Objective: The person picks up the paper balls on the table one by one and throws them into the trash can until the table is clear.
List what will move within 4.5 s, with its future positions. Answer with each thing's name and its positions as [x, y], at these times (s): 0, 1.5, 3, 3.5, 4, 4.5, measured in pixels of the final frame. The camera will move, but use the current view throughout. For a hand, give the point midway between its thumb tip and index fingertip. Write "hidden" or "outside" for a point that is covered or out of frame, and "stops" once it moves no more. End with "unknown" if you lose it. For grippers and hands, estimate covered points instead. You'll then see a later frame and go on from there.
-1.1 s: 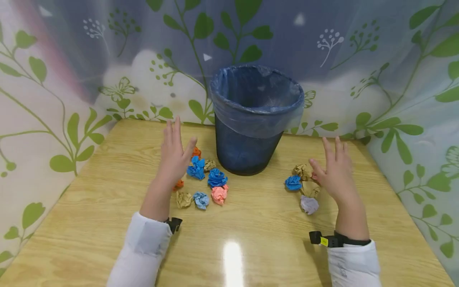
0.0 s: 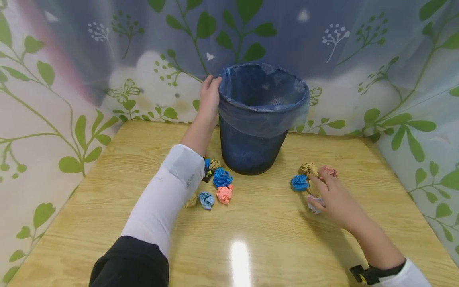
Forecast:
pale lavender paper ball: [313, 206] [309, 205] [325, 159] [335, 127] [331, 89] [308, 72]
left hand: [215, 78] [221, 87] stops
right hand: [304, 185] [299, 203] [312, 155] [322, 125] [315, 89] [294, 72]

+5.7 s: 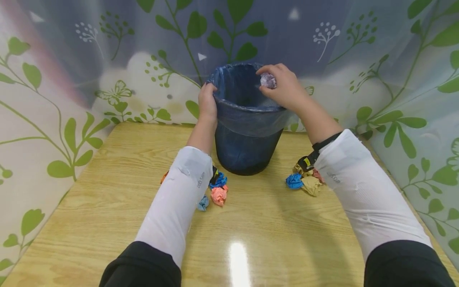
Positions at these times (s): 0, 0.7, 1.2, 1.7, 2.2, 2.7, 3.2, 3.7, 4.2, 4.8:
right hand: [258, 85] [252, 85] [257, 76] [273, 71] unknown

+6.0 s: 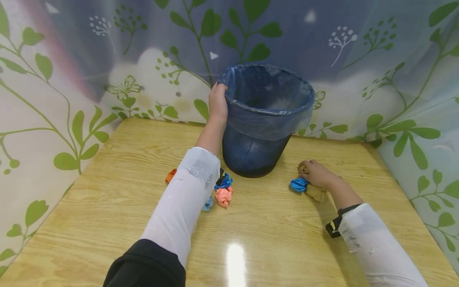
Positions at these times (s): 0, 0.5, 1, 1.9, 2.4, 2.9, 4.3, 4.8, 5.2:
tan paper ball: [304, 170] [304, 170] [305, 171] [305, 168] [310, 157] [315, 139] [332, 87] [318, 71] [295, 76]
right hand: [295, 169] [296, 171] [296, 172] [297, 169] [302, 159] [306, 142] [323, 92] [304, 74] [282, 79]

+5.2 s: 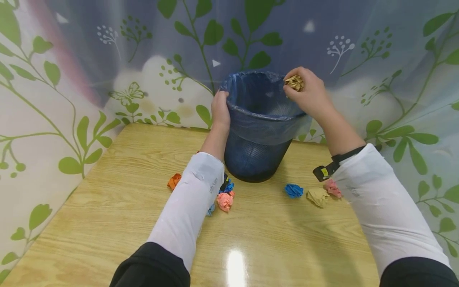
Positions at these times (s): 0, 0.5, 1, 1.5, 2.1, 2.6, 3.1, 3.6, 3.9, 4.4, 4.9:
tan paper ball: [295, 83] [283, 89] [278, 95] hidden hidden hidden hidden hidden hidden hidden hidden
right hand: [282, 86] [272, 93] [266, 100] [267, 84] [288, 71] [297, 80] [303, 103] [303, 132] [295, 151] [288, 171] [284, 180]

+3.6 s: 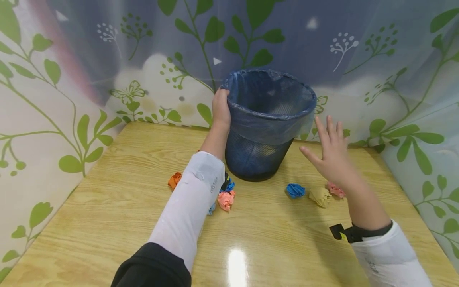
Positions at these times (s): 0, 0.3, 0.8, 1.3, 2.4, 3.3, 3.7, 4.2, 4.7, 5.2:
blue paper ball: [295, 191] [295, 191] [295, 191] [295, 191] [292, 193] [291, 194] [292, 195] [292, 196] [296, 193] [303, 178]
right hand: [305, 131] [297, 150] [289, 170] [285, 179] [282, 188] [282, 192] [283, 193] [284, 196] [287, 193] [293, 176]

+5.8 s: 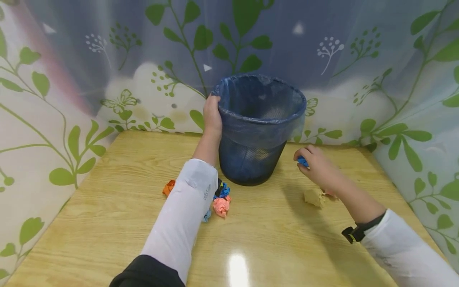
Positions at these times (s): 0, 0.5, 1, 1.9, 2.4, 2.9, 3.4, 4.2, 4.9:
blue paper ball: [303, 162] [311, 148] [319, 125] [295, 97] [277, 97] [272, 97] hidden hidden hidden
right hand: [293, 162] [301, 148] [306, 127] [283, 100] [267, 100] [261, 98] [263, 85] [286, 84] [300, 114]

